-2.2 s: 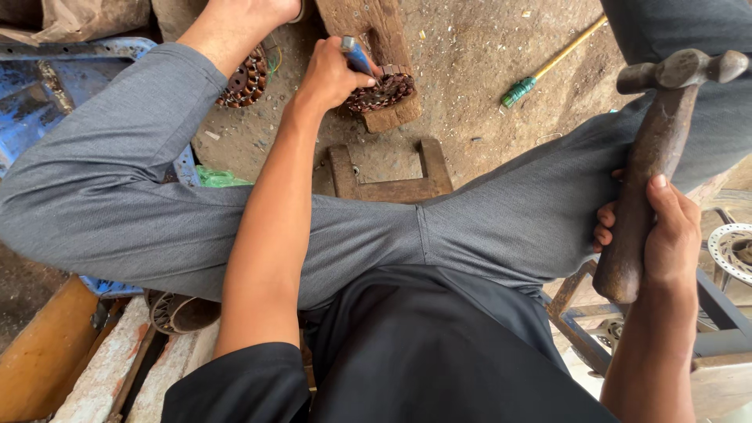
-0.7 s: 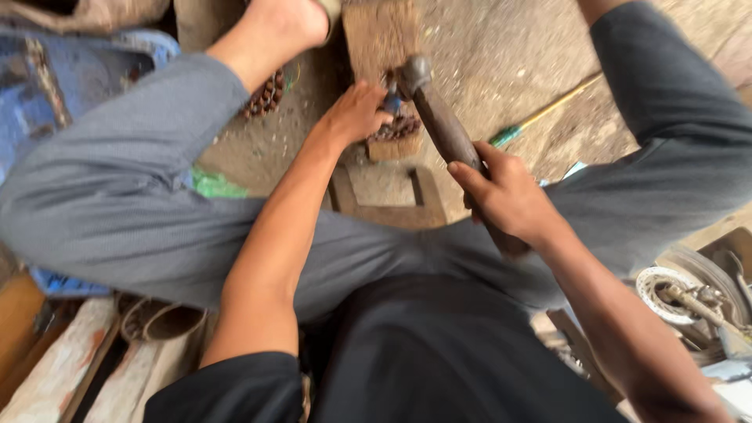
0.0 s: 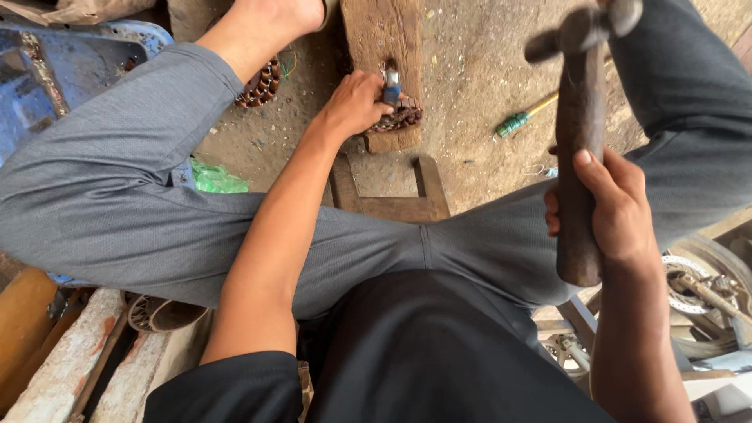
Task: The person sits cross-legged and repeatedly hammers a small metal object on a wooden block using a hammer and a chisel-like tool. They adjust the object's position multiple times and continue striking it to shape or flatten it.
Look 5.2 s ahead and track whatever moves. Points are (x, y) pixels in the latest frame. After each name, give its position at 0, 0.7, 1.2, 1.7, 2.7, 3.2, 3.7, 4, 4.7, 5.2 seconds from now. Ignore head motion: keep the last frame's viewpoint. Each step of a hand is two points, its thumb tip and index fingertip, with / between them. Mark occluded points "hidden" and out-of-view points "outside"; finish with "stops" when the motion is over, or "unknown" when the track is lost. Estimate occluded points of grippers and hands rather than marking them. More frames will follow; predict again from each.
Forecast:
ball-peen hammer with wooden handle: (582, 135) (560, 177) (559, 166) (526, 71) (488, 40) stops
blue-handled chisel: (391, 89) (378, 100) (370, 108) (368, 79) (365, 8) (357, 21) (373, 27) (369, 31) (366, 29) (363, 35)
round stator with copper coils: (397, 115) (397, 115) (397, 115) (397, 115) (397, 115) (399, 59) (401, 59) (407, 62) stops
thick wooden block: (385, 47) (385, 47) (385, 47) (385, 47) (420, 25) (401, 19) stops
left hand: (391, 112)/(388, 101) (431, 83)/(407, 84) (386, 49)/(366, 47) unknown
right hand: (582, 154)/(556, 159) (552, 186)/(537, 195) (552, 189)/(534, 195) (506, 75)/(526, 70) (407, 125)/(402, 114) (421, 67)/(408, 50) (420, 98)/(411, 56) (394, 117)/(403, 59) (397, 121)/(411, 54) (381, 121)/(401, 61)

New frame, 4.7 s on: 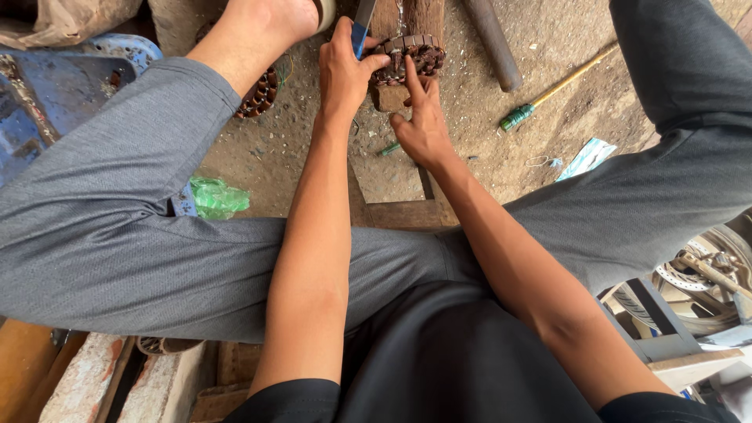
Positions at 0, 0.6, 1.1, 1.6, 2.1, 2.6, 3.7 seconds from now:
blue-handled chisel: (361, 26) (357, 32) (353, 37) (357, 42) (363, 38) (362, 27) (469, 80)
left hand: (390, 49)/(362, 26) (386, 58)/(361, 41) (387, 55)/(362, 21) (386, 58)/(365, 26) (390, 53)/(370, 18) (383, 25)/(378, 36) (364, 51)/(352, 12)
right hand: (398, 120)/(409, 50) (382, 122)/(399, 57) (419, 42)/(412, 71) (421, 56)/(414, 69) (428, 63)/(430, 73) (473, 84)/(467, 69) (470, 77)/(464, 65)

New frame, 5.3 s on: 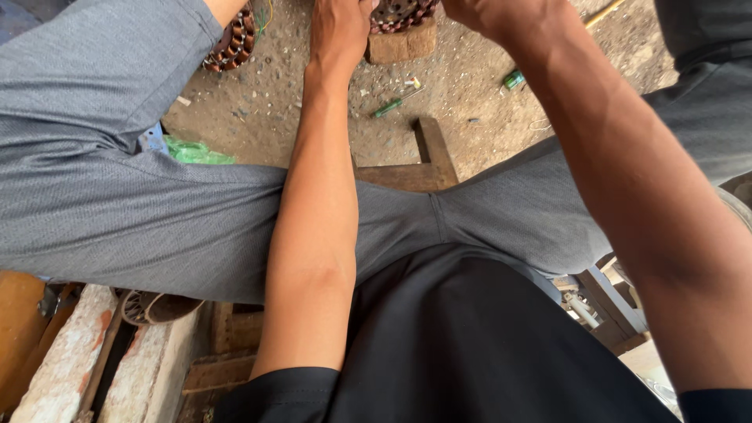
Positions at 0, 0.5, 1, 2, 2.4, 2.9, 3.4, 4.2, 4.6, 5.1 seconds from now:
ball-peen hammer with wooden handle: hidden hidden hidden outside outside outside outside outside outside (695, 160)
blue-handled chisel: hidden hidden outside (387, 1) (387, 10) outside outside (409, 16) (413, 13) outside
round stator with copper coils: hidden hidden outside (388, 21) stops

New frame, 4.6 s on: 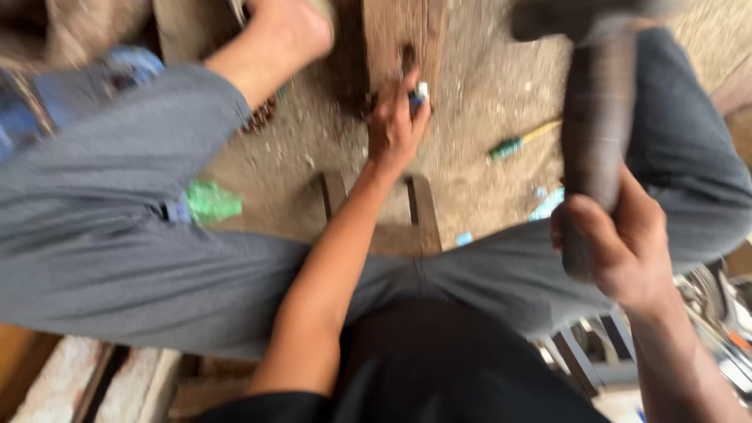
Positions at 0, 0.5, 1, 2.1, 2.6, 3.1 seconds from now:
ball-peen hammer with wooden handle: (597, 123) (631, 252) (622, 237) (623, 239) (592, 218) (512, 136)
blue-handled chisel: (418, 98) (403, 60) (399, 33) (394, 77) (397, 57) (405, 91)
left hand: (425, 100)/(416, 73) (419, 75)/(406, 72) (404, 9)/(393, 16) (404, 71)/(397, 68) (412, 57)/(396, 70) (416, 89)/(406, 68)
right hand: (577, 203)/(572, 202) (612, 280)/(591, 271) (613, 269)/(581, 259) (619, 269)/(582, 266) (576, 248)/(559, 244) (522, 182)/(531, 193)

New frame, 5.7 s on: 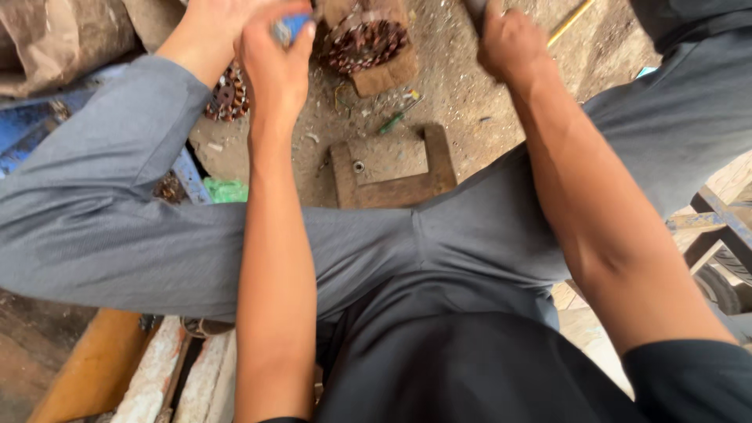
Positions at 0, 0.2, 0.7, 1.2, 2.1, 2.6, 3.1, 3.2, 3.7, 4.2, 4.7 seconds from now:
ball-peen hammer with wooden handle: (477, 12) (476, 10) (473, 5) outside outside outside (458, 10) outside (479, 29) (447, 43) (511, 27)
blue-handled chisel: (294, 27) (351, 42) (433, 33) (404, 77) (389, 72) (375, 63) (383, 68) (383, 61) (386, 24) (387, 33) (400, 39)
left hand: (311, 23)/(301, 9) (359, 55)/(354, 38) (319, 74)/(315, 36) (329, 85)/(326, 57) (356, 103)/(336, 47) (371, 68)/(373, 31) (390, 54)/(381, 37) (392, 62)/(381, 36) (394, 25)/(389, 14) (409, 26)/(400, 32) (416, 35)/(405, 9)
right hand: (489, 23)/(491, 12) (423, 52)/(422, 9) (431, 47)/(433, 37) (393, 79)/(409, 66) (380, 75)/(392, 64) (381, 70)/(384, 35) (445, 43)/(481, 32) (453, 14)/(484, 14) (490, 43)/(494, 78) (458, 63)/(463, 92) (511, 67)/(503, 74)

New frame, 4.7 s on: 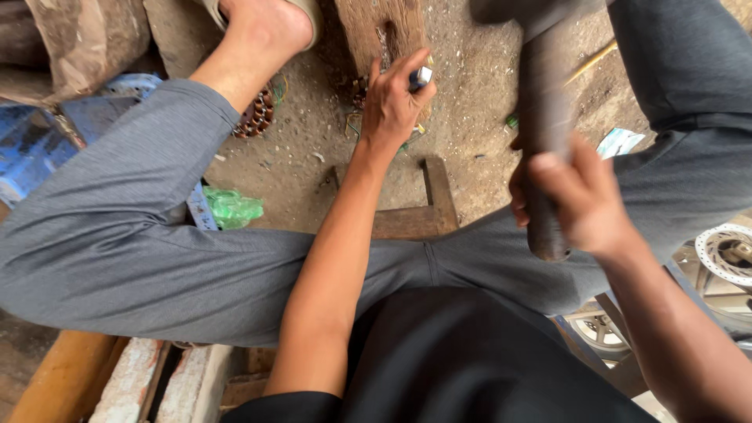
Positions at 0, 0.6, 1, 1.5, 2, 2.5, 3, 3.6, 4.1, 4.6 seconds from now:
ball-peen hammer with wooden handle: (545, 118) (499, 127) (491, 77) (476, 73) stops
blue-handled chisel: (418, 79) (364, 64) (291, 65) (405, 190) (441, 147) (475, 71) (511, 82) (517, 138) (427, 103) (423, 105)
round stator with copper coils: (367, 92) (367, 92) (367, 92) (367, 92) (367, 92) (380, 94) (384, 77) (402, 71) (407, 74) (414, 75)
left hand: (435, 79)/(426, 52) (386, 53)/(394, 50) (280, 46)/(299, 54) (413, 186)/(411, 168) (439, 180)/(446, 150) (357, 108)/(352, 79) (373, 75)/(370, 45) (381, 74)/(391, 45) (387, 69)/(401, 40) (388, 68)/(413, 38)
right hand: (538, 146)/(525, 144) (491, 154)/(496, 166) (475, 84)/(499, 71) (439, 104)/(445, 121) (425, 129)/(428, 151) (460, 68)/(465, 88) (504, 81)/(506, 34) (518, 160)/(520, 128) (428, 115)/(438, 92) (418, 119)/(430, 96)

